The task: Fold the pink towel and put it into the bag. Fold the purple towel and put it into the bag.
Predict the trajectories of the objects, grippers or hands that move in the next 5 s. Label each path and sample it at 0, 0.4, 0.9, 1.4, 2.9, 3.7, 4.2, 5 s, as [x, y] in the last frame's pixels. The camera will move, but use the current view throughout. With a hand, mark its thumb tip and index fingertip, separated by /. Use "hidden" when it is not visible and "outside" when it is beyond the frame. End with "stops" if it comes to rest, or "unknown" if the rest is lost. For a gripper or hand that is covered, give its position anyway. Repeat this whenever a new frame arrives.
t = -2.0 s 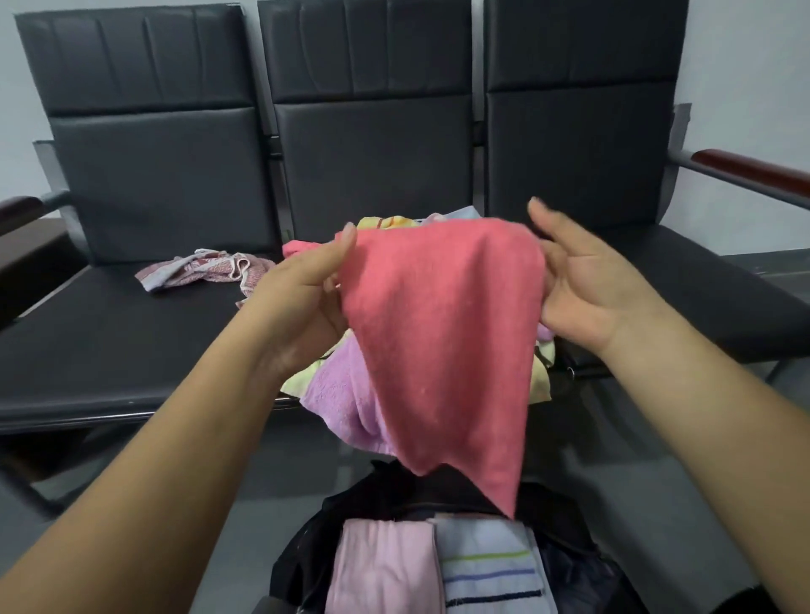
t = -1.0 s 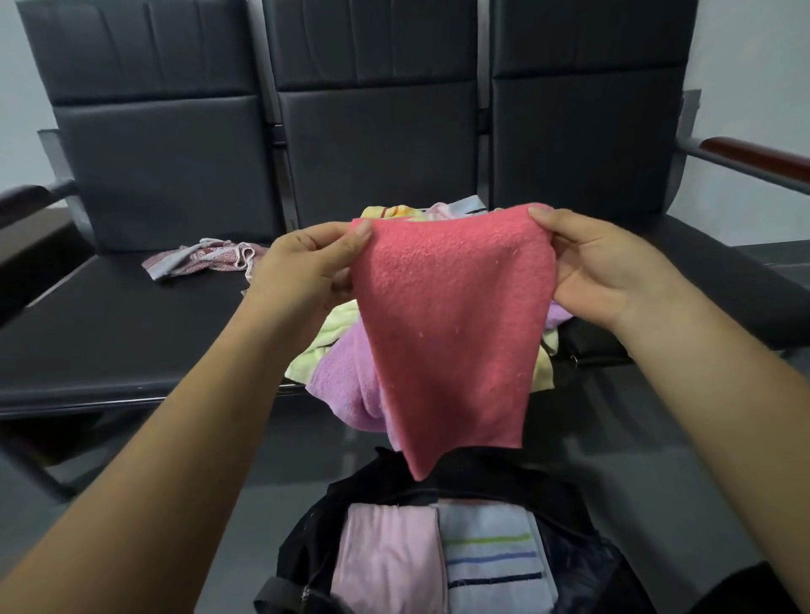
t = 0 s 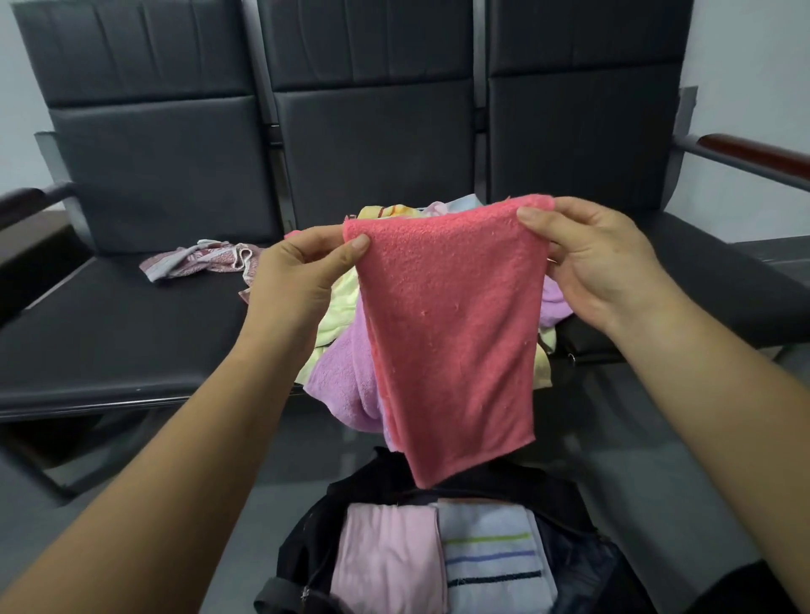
coral pink towel: [453, 335] [452, 332] [439, 364] [443, 356] [509, 402] [491, 552] [492, 561] [499, 543]
purple towel: [346, 373] [346, 373] [346, 373] [346, 373] [346, 373] [346, 373] [346, 373] [414, 309]
left hand: [368, 242]/[366, 234] [394, 239]/[407, 222] [436, 297]/[440, 287] [391, 310]/[398, 298] [468, 375]/[458, 343] [461, 544]/[443, 522] [440, 524]/[434, 519] [379, 309]/[360, 303]
right hand: [516, 219]/[516, 214] [427, 298]/[450, 200] [476, 238]/[470, 220] [472, 299]/[475, 273] [543, 330]/[541, 324] [504, 531]/[514, 534] [525, 513]/[531, 517] [444, 289]/[455, 268]

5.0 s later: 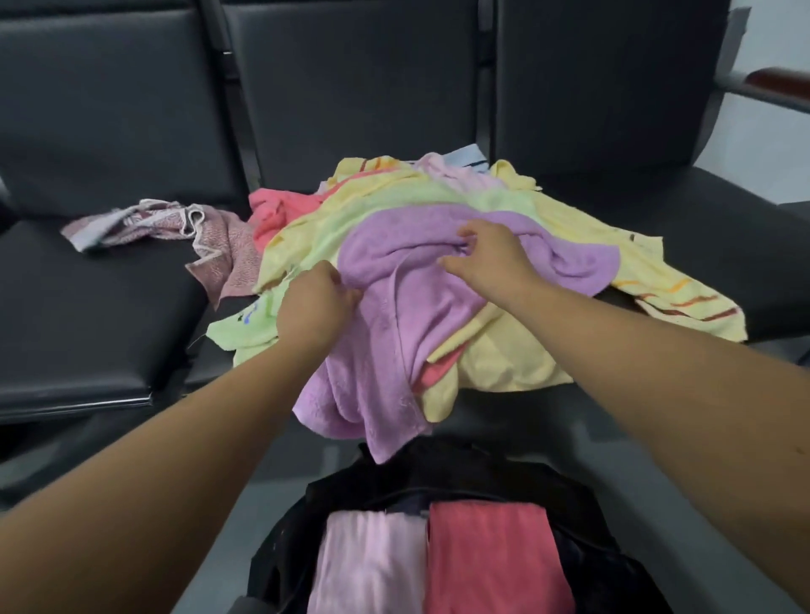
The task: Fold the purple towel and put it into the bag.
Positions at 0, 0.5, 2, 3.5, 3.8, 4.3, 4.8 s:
purple towel: [399, 304] [372, 319] hidden outside hidden hidden outside
left hand: [358, 287]/[334, 280] [353, 263]/[332, 285] [450, 116]/[443, 131] [288, 188]/[301, 161] [366, 197]/[392, 186] [409, 206]/[346, 241] [318, 127]/[323, 145]
right hand: [442, 262]/[455, 234] [438, 240]/[435, 245] [392, 177]/[388, 210] [691, 109]/[631, 106] [355, 218]/[421, 260] [450, 219]/[518, 283] [649, 37]/[659, 26]

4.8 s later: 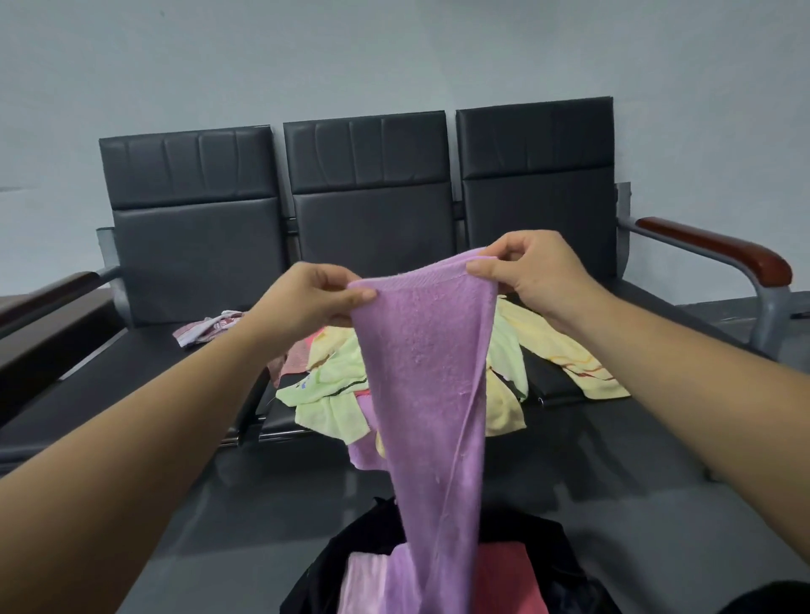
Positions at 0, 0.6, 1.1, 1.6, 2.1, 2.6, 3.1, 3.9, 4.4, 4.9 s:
purple towel: [433, 424] [429, 392] [427, 393] [418, 422] [411, 424] [425, 422] [412, 417] [416, 399] [419, 369] [417, 371]
left hand: [376, 295]/[374, 296] [382, 234]/[377, 240] [419, 326]/[424, 317] [393, 324]/[409, 319] [386, 329]/[395, 331] [391, 360]/[412, 355] [396, 341]/[409, 333] [377, 331]/[386, 318] [368, 309]/[379, 293] [361, 306]/[380, 315]
right hand: [470, 266]/[474, 262] [469, 226]/[466, 226] [441, 217]/[443, 216] [446, 317]/[429, 340] [427, 338]/[415, 334] [442, 314]/[445, 317] [434, 339]/[423, 335] [449, 315]/[439, 304] [454, 285]/[439, 285] [456, 287]/[448, 290]

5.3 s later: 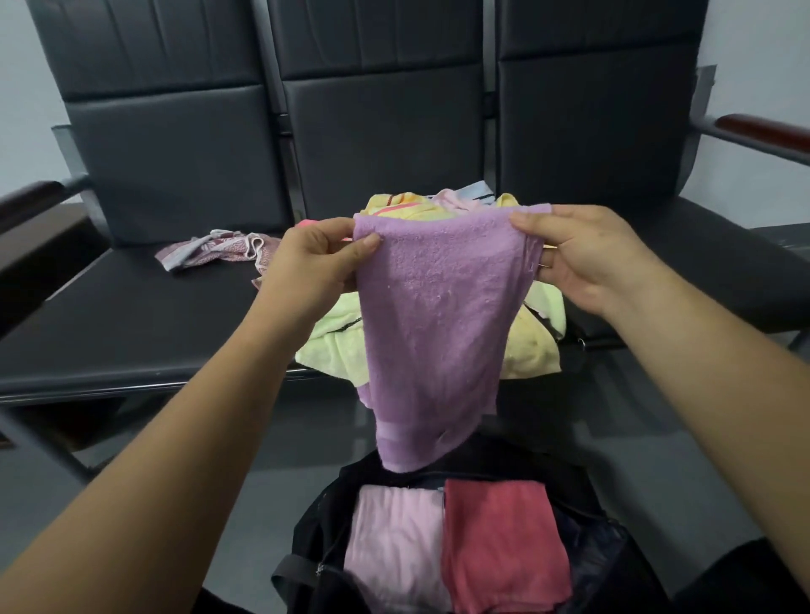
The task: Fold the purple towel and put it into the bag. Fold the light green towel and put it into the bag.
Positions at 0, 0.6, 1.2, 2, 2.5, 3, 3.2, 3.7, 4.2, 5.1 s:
purple towel: [440, 329] [445, 317] [448, 347] [440, 336] [439, 344] [445, 333] [452, 329] [437, 433] [412, 533] [406, 517]
left hand: [376, 240]/[391, 233] [375, 232]/[373, 222] [445, 299]/[424, 280] [385, 285]/[391, 270] [393, 301]/[386, 258] [396, 312]/[397, 293] [395, 279]/[396, 281] [379, 357]/[382, 380] [377, 473]/[374, 494] [367, 448]/[360, 451]
right hand: [510, 224]/[506, 224] [505, 218]/[502, 208] [449, 232]/[469, 185] [467, 268]/[470, 239] [466, 316]/[451, 274] [483, 282]/[481, 273] [485, 269]/[487, 275] [461, 392]/[449, 392] [437, 496]/[433, 499] [440, 454]/[442, 457]

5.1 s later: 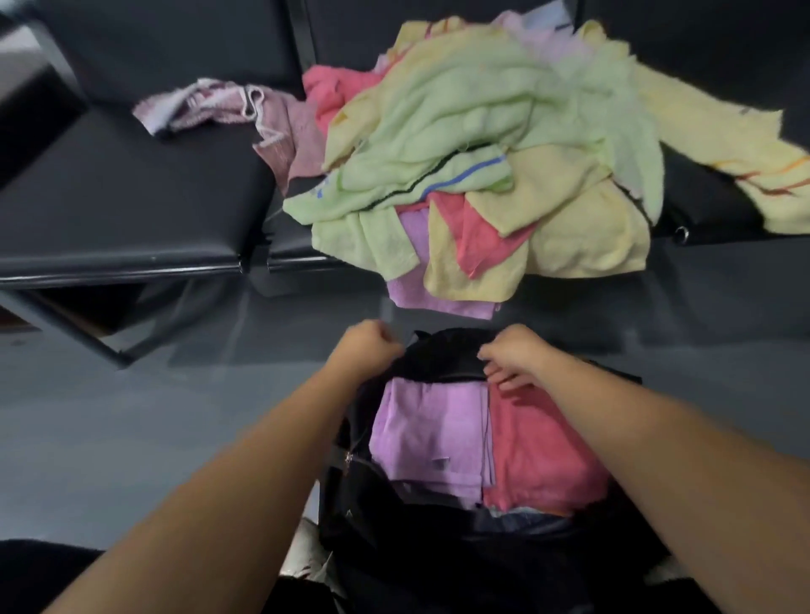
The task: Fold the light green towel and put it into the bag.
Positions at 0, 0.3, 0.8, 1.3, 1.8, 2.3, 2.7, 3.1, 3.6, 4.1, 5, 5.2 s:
light green striped towel: [468, 116] [468, 116] [464, 112] [446, 85] [495, 169] [534, 254] [438, 180] [464, 251] [458, 263] [439, 266] [464, 301] [479, 285]
left hand: [400, 348]/[391, 351] [412, 200]/[413, 211] [410, 163]/[395, 153] [386, 7]/[374, 21] outside outside outside outside [379, 149]/[317, 152] [294, 14]/[314, 7] outside [351, 45]/[325, 50]
right hand: [481, 357]/[483, 361] [509, 238]/[513, 253] [490, 149]/[492, 114] outside unknown

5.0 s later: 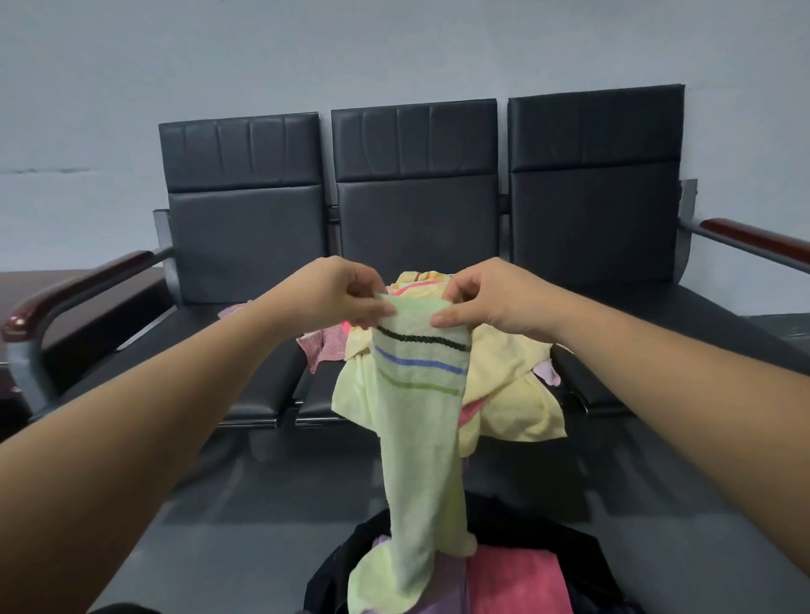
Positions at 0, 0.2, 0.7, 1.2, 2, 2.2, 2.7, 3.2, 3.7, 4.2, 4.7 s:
light green striped towel: [421, 437] [431, 430] [422, 334] [451, 378] [455, 371] [455, 405] [444, 419] [467, 396] [453, 391] [462, 392] [463, 395]
left hand: [394, 311]/[384, 312] [375, 325]/[364, 325] [371, 161]/[366, 165] [387, 227]/[381, 229] [453, 357]/[453, 357] [451, 357]/[460, 356] [417, 313]/[432, 315] [435, 354]/[443, 362] [416, 311]/[430, 309] [405, 312]/[417, 322] [406, 317]/[419, 315]
right hand: [429, 325]/[450, 321] [440, 296]/[467, 299] [505, 145]/[519, 144] [488, 221]/[489, 219] [474, 210]/[462, 214] [481, 270]/[475, 268] [468, 363]/[448, 369] [474, 324]/[462, 311] [492, 301]/[481, 289] [499, 315]/[488, 299] [507, 313]/[502, 309]

